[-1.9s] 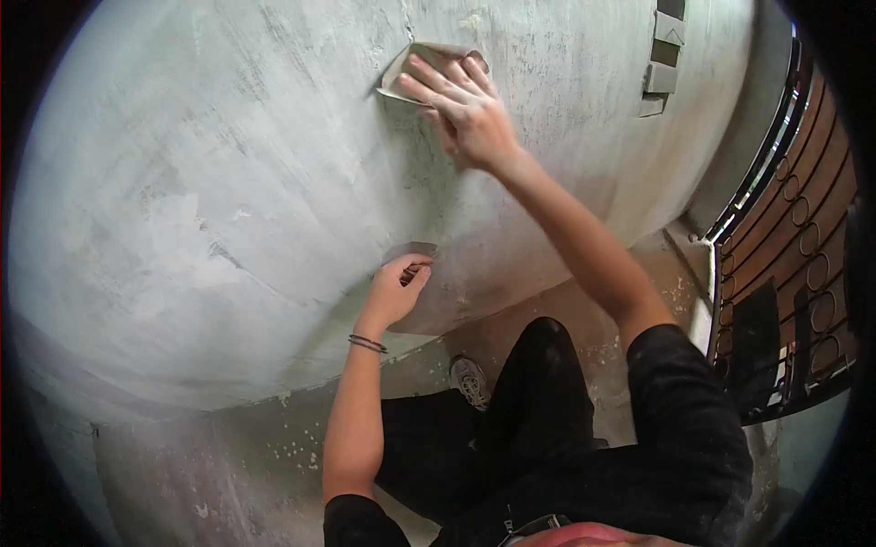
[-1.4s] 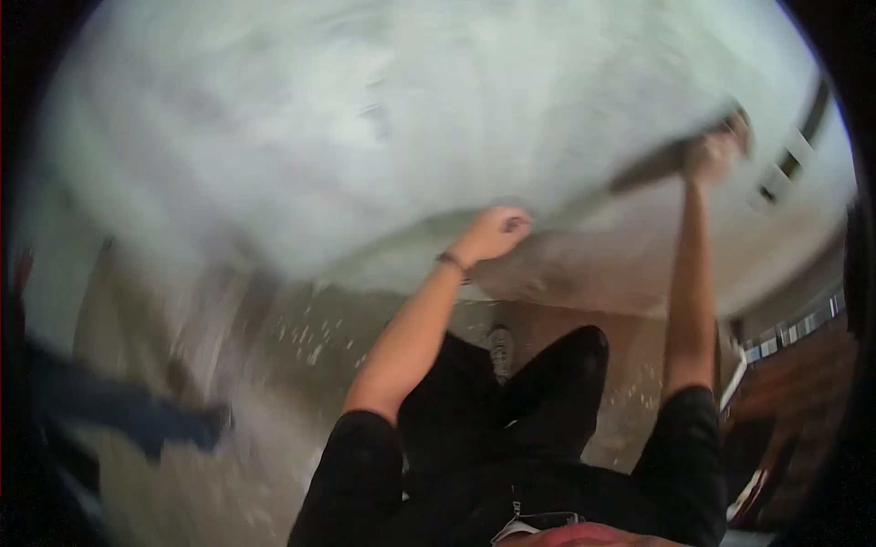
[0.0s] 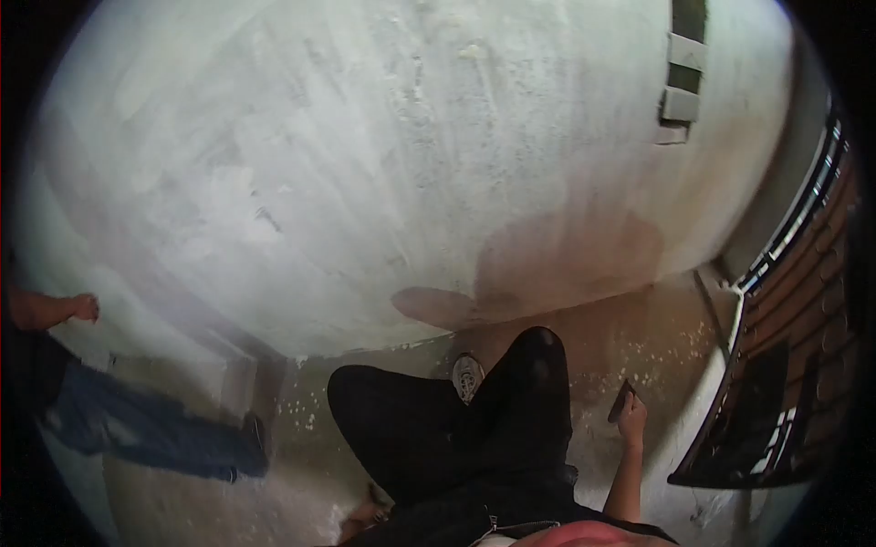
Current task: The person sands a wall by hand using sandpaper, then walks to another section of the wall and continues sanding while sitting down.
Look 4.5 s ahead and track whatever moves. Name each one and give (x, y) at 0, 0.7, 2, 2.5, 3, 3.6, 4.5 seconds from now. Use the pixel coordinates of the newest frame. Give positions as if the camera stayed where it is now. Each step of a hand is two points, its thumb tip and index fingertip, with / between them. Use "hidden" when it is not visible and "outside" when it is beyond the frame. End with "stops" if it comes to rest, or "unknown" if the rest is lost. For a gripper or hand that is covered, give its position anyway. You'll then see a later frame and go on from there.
folded sandpaper sheet: (620, 401) (617, 399) (612, 406) (614, 383) (612, 65) (607, 71) (572, 57)
black smartphone: hidden hidden (358, 459) (368, 461) (378, 462) (382, 461) hidden
left hand: (382, 503)/(372, 487) (400, 470)/(383, 457) (395, 466)/(390, 451) (390, 464)/(388, 450) (326, 408)/(324, 404) (377, 468)/(380, 467) (386, 454)/(373, 457)
right hand: (632, 393)/(628, 402) (626, 391)/(622, 400) (620, 396)/(619, 405) (624, 374)/(626, 375) (598, 73)/(600, 46) (566, 72)/(568, 62) (562, 75)/(554, 48)

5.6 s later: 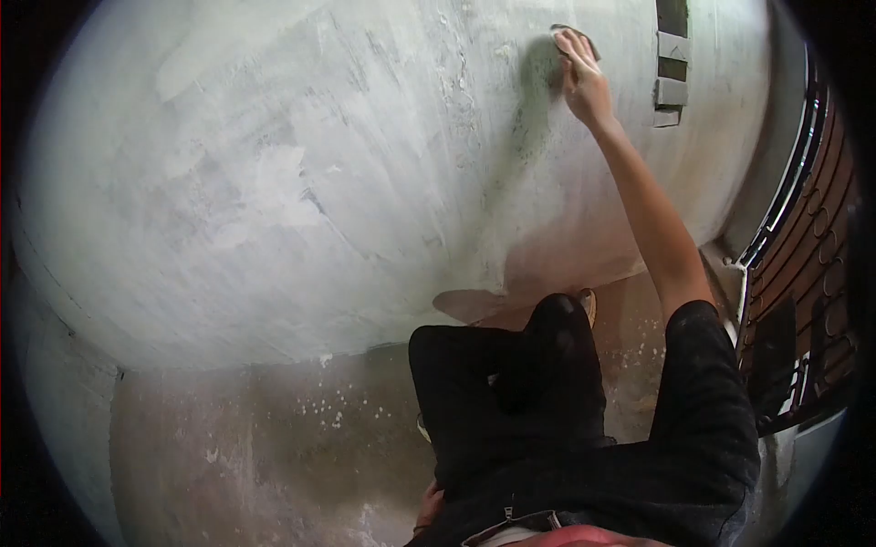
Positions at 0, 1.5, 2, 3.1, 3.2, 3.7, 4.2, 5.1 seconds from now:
folded sandpaper sheet: (576, 42) (534, 51) (534, 51) (595, 47) (551, 44) (562, 34) (495, 48) (561, 11)
left hand: (444, 491)/(445, 476) (436, 497)/(422, 485) (485, 465)/(495, 417) (343, 160)/(330, 143) (357, 161)/(347, 148) (431, 206)/(431, 193) (414, 194)/(412, 179) (420, 199)/(418, 183)
right hand: (567, 56)/(560, 33) (515, 60)/(510, 40) (521, 66)/(511, 44) (582, 54)/(581, 35) (538, 58)/(535, 35) (549, 52)/(549, 29) (499, 66)/(474, 51) (541, 16)/outside

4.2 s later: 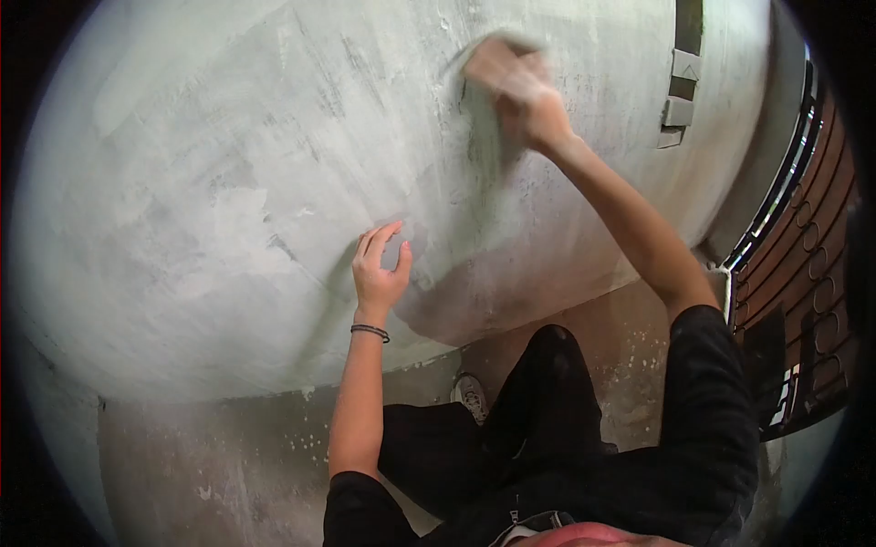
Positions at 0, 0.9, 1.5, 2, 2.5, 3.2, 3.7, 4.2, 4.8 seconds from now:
folded sandpaper sheet: (504, 63) (587, 23) (620, 69) (522, 87) (616, 73) (531, 60) (535, 167) (590, 178) (445, 258)
left hand: (403, 242)/(400, 224) (409, 246)/(407, 228) (422, 255)/(423, 239) (454, 264)/(451, 252) (466, 271)/(468, 252) (454, 267)/(454, 251) (455, 270)/(456, 257) (441, 261)/(442, 251) (444, 248)/(447, 232)
right hand: (507, 86)/(479, 66) (562, 27)/(573, 3) (578, 79)/(575, 63) (537, 107)/(513, 87) (597, 78)/(601, 57) (514, 85)/(504, 61) (540, 187)/(526, 170) (544, 180)/(555, 156) (466, 275)/(453, 262)

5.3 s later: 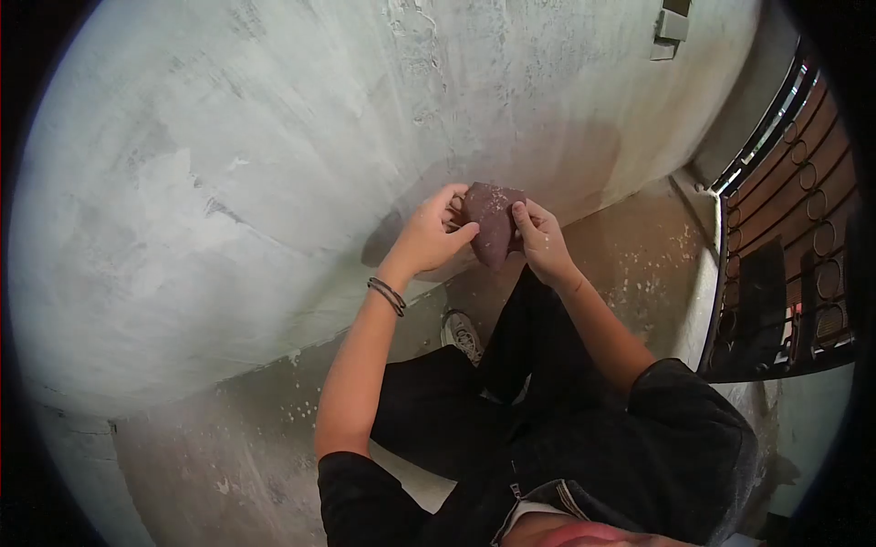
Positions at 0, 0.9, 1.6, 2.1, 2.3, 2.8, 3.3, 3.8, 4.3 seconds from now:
folded sandpaper sheet: (493, 222) (150, 216) (154, 236) (138, 241) (161, 215) (150, 209) (208, 205) (185, 189) (186, 190)
left hand: (476, 230)/(474, 191) (173, 211)/(147, 197) (180, 212)/(154, 205) (159, 213)/(135, 211) (188, 204)/(161, 190) (173, 200)/(151, 192) (234, 202)/(213, 181) (213, 180)/(186, 165) (215, 181)/(189, 164)
right hand: (512, 207)/(498, 205) (602, 242)/(605, 227) (615, 359)/(615, 360) (613, 342)/(612, 346) (616, 291)/(612, 294) (606, 277)/(601, 273) (607, 357)/(607, 346) (608, 349)/(602, 343) (614, 343)/(606, 337)

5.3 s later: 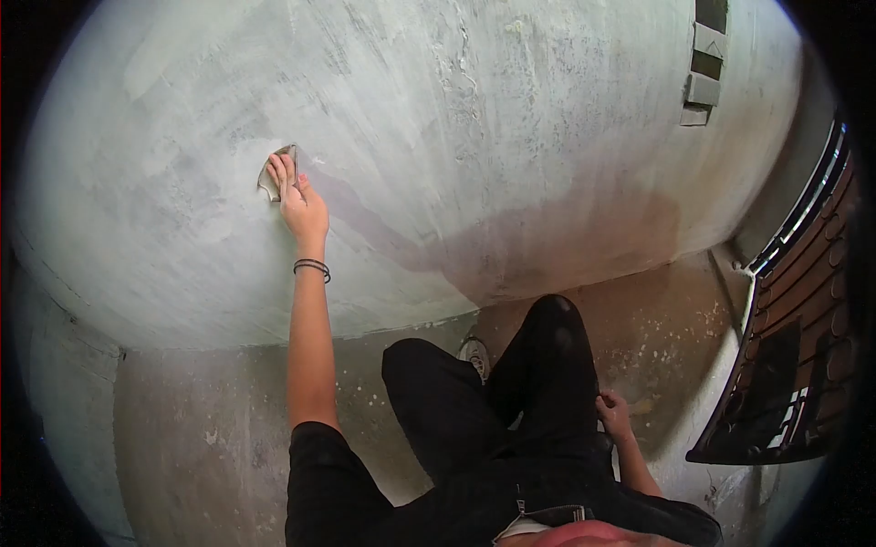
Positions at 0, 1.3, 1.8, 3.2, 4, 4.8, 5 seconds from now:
folded sandpaper sheet: (278, 171) (298, 195) (279, 149) (287, 144) hidden (299, 137) (301, 137)
left hand: (303, 173)/(285, 153) (323, 199)/(303, 181) (307, 149)/(290, 129) (316, 143)/(299, 120) unknown
right hand: (595, 401)/(594, 395) (584, 390)/(595, 369) (605, 398)/(593, 401) (599, 400)/(592, 398) (599, 397)/(599, 392) (597, 412)/(590, 407) (594, 417)/(589, 410)

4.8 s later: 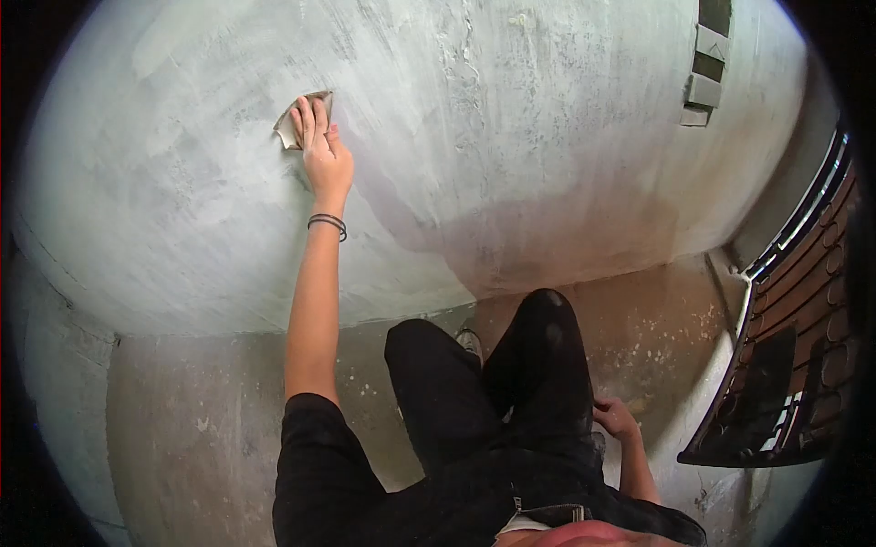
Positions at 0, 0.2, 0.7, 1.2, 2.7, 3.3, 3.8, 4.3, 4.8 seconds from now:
folded sandpaper sheet: (302, 119) (304, 119) (304, 120) (296, 122) (253, 152) (434, 132) (479, 79) (528, 28) (602, 27)
left hand: (333, 122)/(319, 96) (334, 121)/(318, 95) (331, 124)/(319, 98) (322, 124)/(307, 99) (272, 152)/(258, 135) (407, 141)/(414, 145) (487, 209)/(494, 199) (494, 212)/(500, 204) (494, 221)/(500, 213)
right hand: (589, 406)/(583, 402) (586, 412)/(582, 405) (587, 406)/(582, 402) (593, 398)/(591, 402) (511, 76)/(506, 52) (466, 144)/(452, 107) (643, 39)/(648, 22) (544, 35)/(526, 9) (566, 38)/(577, 10)

